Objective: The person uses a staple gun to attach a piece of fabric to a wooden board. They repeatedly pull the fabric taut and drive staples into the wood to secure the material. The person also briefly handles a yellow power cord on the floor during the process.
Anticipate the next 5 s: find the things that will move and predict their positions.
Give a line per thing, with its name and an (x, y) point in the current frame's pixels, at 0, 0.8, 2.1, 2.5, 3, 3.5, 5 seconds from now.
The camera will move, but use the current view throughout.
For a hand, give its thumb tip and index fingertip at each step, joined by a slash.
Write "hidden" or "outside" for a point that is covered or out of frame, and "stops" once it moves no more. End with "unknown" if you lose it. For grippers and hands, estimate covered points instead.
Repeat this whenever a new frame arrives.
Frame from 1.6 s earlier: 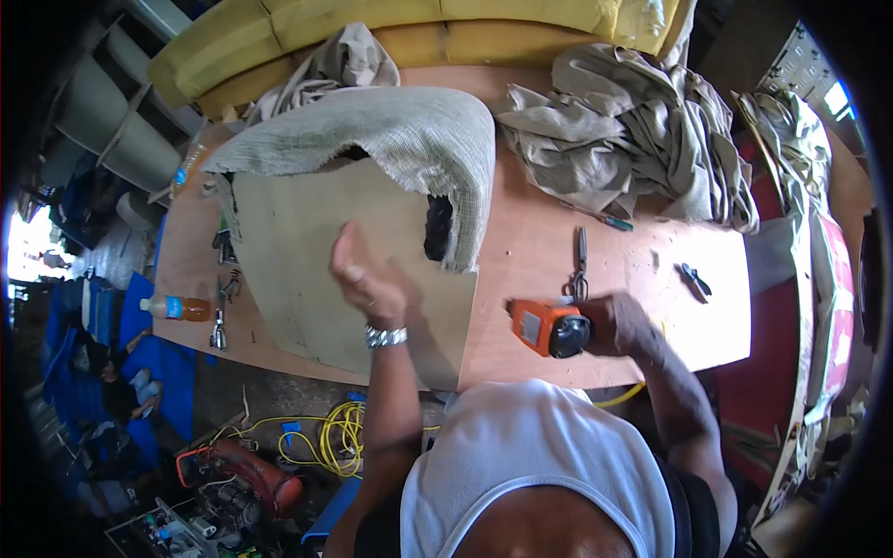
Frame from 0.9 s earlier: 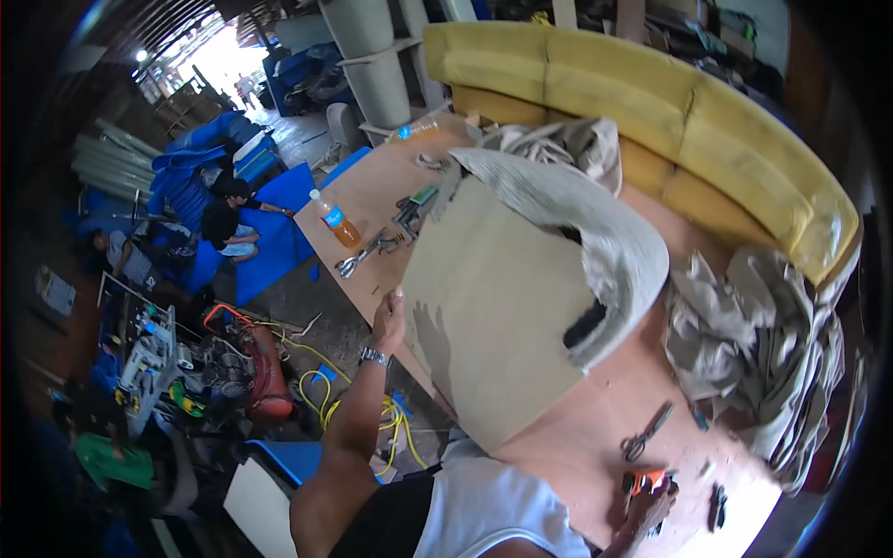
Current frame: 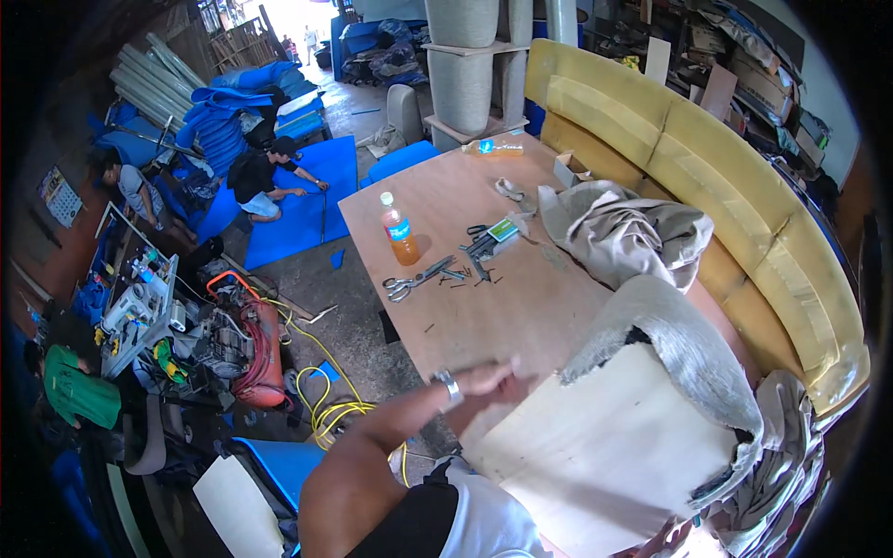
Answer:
wooden board with grey upholstery fabric: (625, 425) (643, 402) (656, 431) (667, 438) (664, 437) (665, 438) (653, 442)
left hand: (518, 360)/(513, 390) (737, 341)/(719, 335) (751, 407)/(746, 415) (755, 413)/(750, 424) (754, 423)/(751, 434) (749, 424)/(752, 433) (729, 414)/(751, 403)
right hand: (675, 517)/(684, 519) (651, 482)/(664, 473) (708, 459)/(687, 436) (740, 444)/(713, 416) (729, 424)/(699, 422) (737, 420)/(703, 423) outside

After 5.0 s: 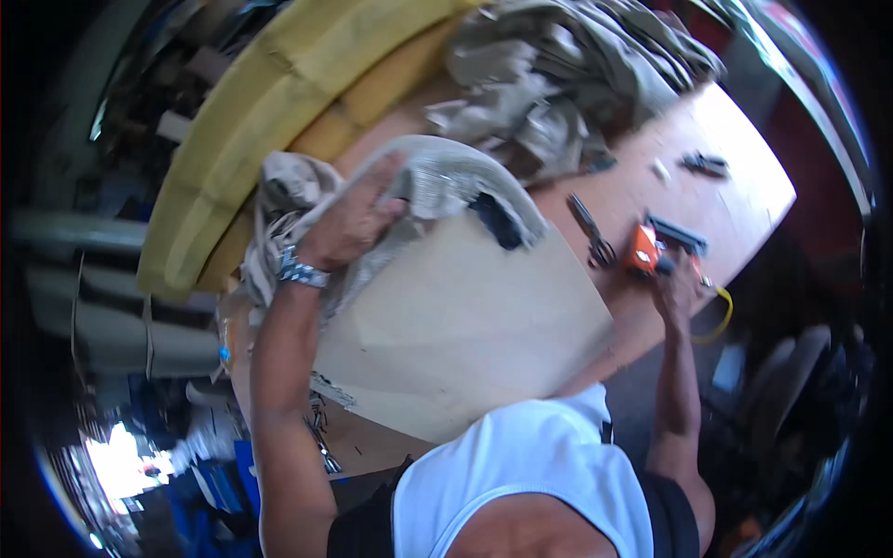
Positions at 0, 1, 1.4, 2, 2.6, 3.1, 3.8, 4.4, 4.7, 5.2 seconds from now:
orange pneumatic staple gun: (664, 252) (525, 242) (472, 228) (542, 308) (580, 287) (588, 320) (594, 316) (589, 310) (591, 302) (564, 289)
wooden board with grey upholstery fabric: (446, 286) (447, 290) (444, 290) (417, 295) (438, 318) stops
strip of staples: hidden hidden hidden hidden hidden (309, 397) (309, 397) (309, 397) (312, 396) (378, 417)
left hand: (399, 204)/(401, 155) (435, 214)/(424, 134) (441, 220)/(424, 133) (339, 214)/(348, 203) (346, 297)/(304, 278) (438, 451)/(422, 454) (328, 408)/(320, 403) (332, 397)/(329, 396) (325, 397)/(320, 394) (357, 419)/(355, 412)
right hand: (662, 274)/(680, 251) (517, 297)/(530, 296) (461, 270)/(486, 258) (534, 353)/(535, 335) (575, 332)/(577, 307) (584, 353)/(586, 350) (556, 345)/(582, 359) (542, 345)/(580, 344) (551, 336)/(583, 340) (545, 337)/(567, 314)

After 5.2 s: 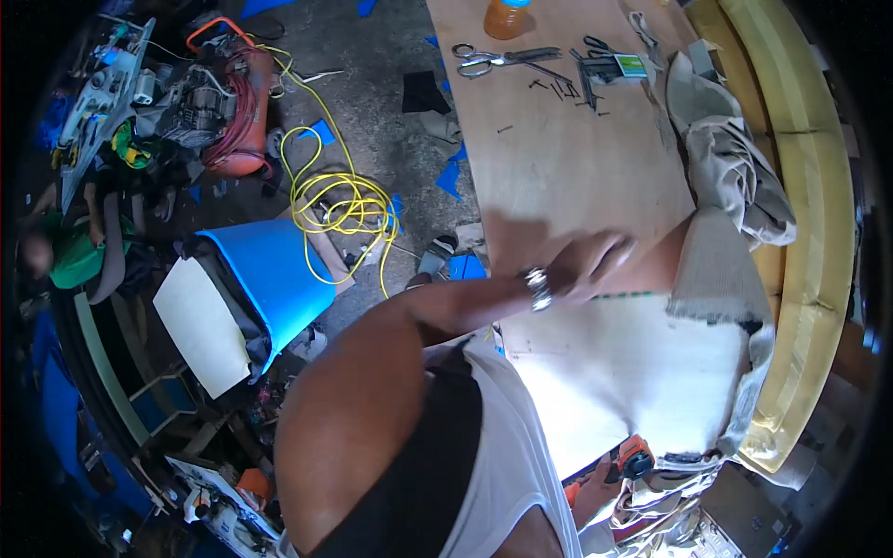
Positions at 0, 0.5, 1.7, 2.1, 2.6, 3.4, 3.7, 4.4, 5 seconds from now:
orange pneumatic staple gun: (622, 463) (594, 466) (369, 474) (416, 522) (490, 467) (377, 443) (340, 414) (425, 125) (403, 152)
strip of staples: (582, 231) (539, 418) hidden (270, 515) (364, 508) (229, 467) (219, 433) hidden hidden
left hand: (623, 252)/(624, 240) (547, 434)/(550, 408) (297, 433)/(297, 420) (254, 517)/(244, 504) (345, 510)/(332, 494) (209, 468)/(196, 448) (233, 442)/(215, 424) (268, 300)/(262, 242) (383, 184)/(383, 178)
right hand: (610, 455)/(609, 461) (586, 474)/(583, 467) (377, 493)/(370, 468) (441, 547)/(403, 502) (525, 492)/(468, 447) (426, 488)/(358, 416) (389, 463)/(324, 394) (526, 123)/(444, 97) (375, 224)/(381, 188)

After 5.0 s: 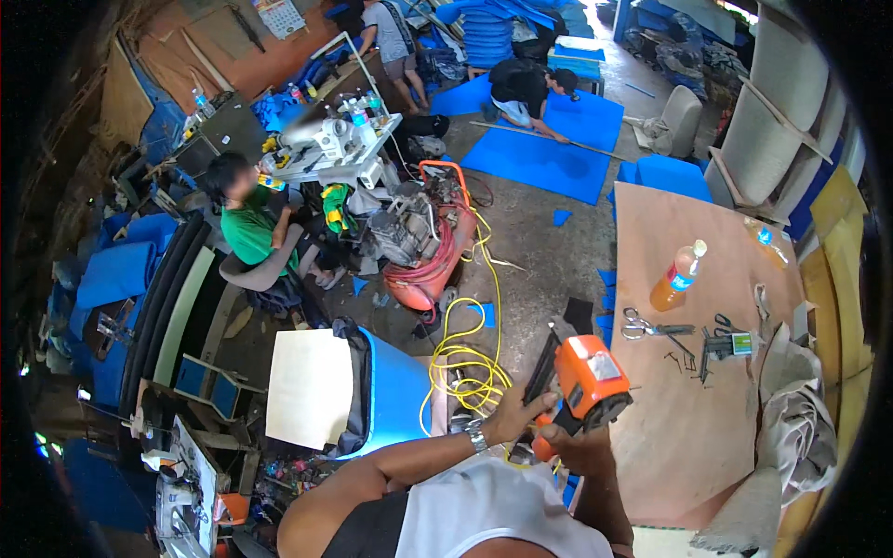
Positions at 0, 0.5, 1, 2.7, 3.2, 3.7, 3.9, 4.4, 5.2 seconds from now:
orange pneumatic staple gun: (578, 384) (633, 377) (651, 394) hidden hidden hidden hidden hidden (656, 400)
left hand: (553, 397)/(550, 390) (576, 403)/(586, 409) (464, 442)/(460, 446) (450, 380)/(447, 372) (468, 379)/(459, 376) (468, 380)/(459, 373) (467, 381)/(457, 379) (457, 359)/(447, 358) (472, 441)/(469, 437)
right hand: (549, 423)/(558, 402) (608, 402)/(622, 392) (638, 395)/(655, 382) unknown

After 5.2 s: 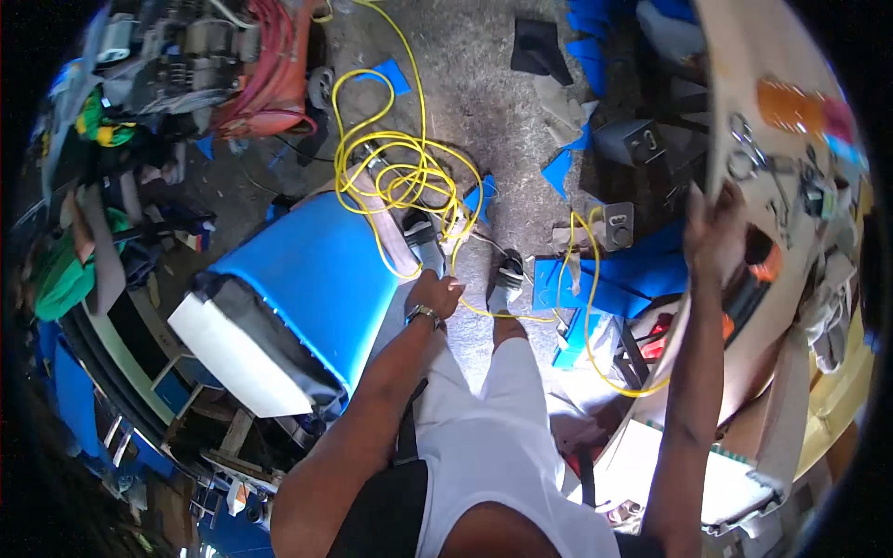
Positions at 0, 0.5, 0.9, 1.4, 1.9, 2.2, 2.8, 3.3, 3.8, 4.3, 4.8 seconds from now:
wooden board with grey upholstery fabric: (705, 474) (705, 474) (705, 474) (705, 474) (705, 474) (705, 474) (707, 471) (714, 448) (714, 481) (721, 483) (730, 445)
left hand: (458, 288)/(449, 278) (407, 354)/(407, 353) (394, 360)/(392, 356) (366, 354)/(366, 351) (426, 361)/(420, 353) (477, 378)/(470, 367) (698, 426)/(705, 399) (714, 465)/(730, 458) (717, 506)/(727, 515) (716, 501)/(725, 514) (723, 510)/(744, 524)
right hand: (694, 191)/(729, 184) (571, 291)/(579, 276) (527, 429)/(529, 411) outside outside outside (664, 495)/(660, 479) (643, 490)/(637, 475) (665, 485)/(665, 476) (694, 493)/(699, 479) (751, 432)/(753, 413)

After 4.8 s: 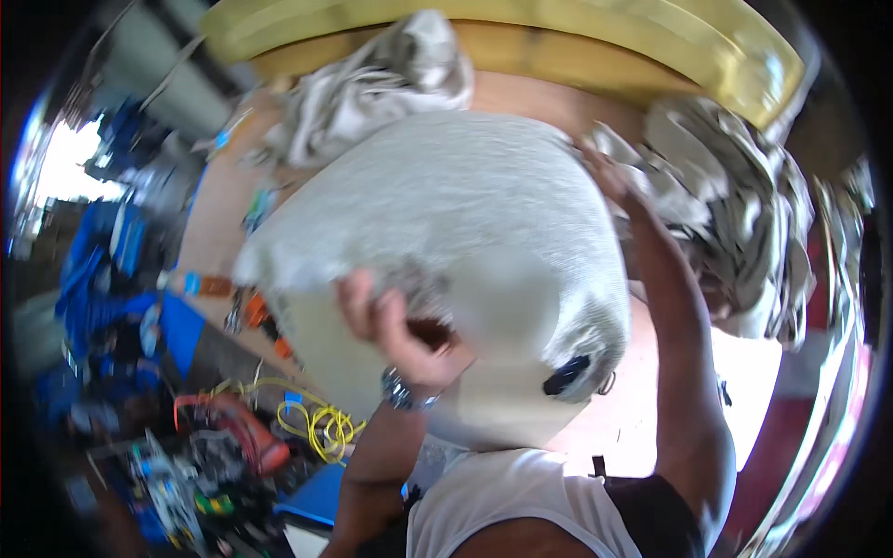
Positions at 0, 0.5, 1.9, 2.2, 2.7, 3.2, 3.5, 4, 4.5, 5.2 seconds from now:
orange pneumatic staple gun: (264, 322) (264, 322) (264, 322) (264, 322) (264, 322) (264, 322) (277, 303) (254, 334) (401, 527) hidden
wooden board with grey upholstery fabric: (440, 279) (466, 258) (492, 296) (456, 286) (441, 304) (440, 305) (449, 302) (465, 310) (433, 348) (433, 348)
left hand: (483, 312)/(392, 289) (495, 313)/(400, 266) (461, 284)/(445, 261) (348, 319)/(367, 292) (458, 427)/(458, 426) (327, 378)/(328, 384) (305, 307)/(295, 318) (276, 339)/(270, 337) (410, 499)/(400, 478) (585, 528)/(601, 507)
right hand: (587, 146)/(577, 143) (568, 180)/(543, 160) (549, 466)/(539, 445) (695, 424)/(708, 412) (569, 419)/(566, 413) (560, 404)/(569, 385) (581, 399)/(590, 390) (581, 409)/(588, 403) (560, 448)/(587, 427) unknown

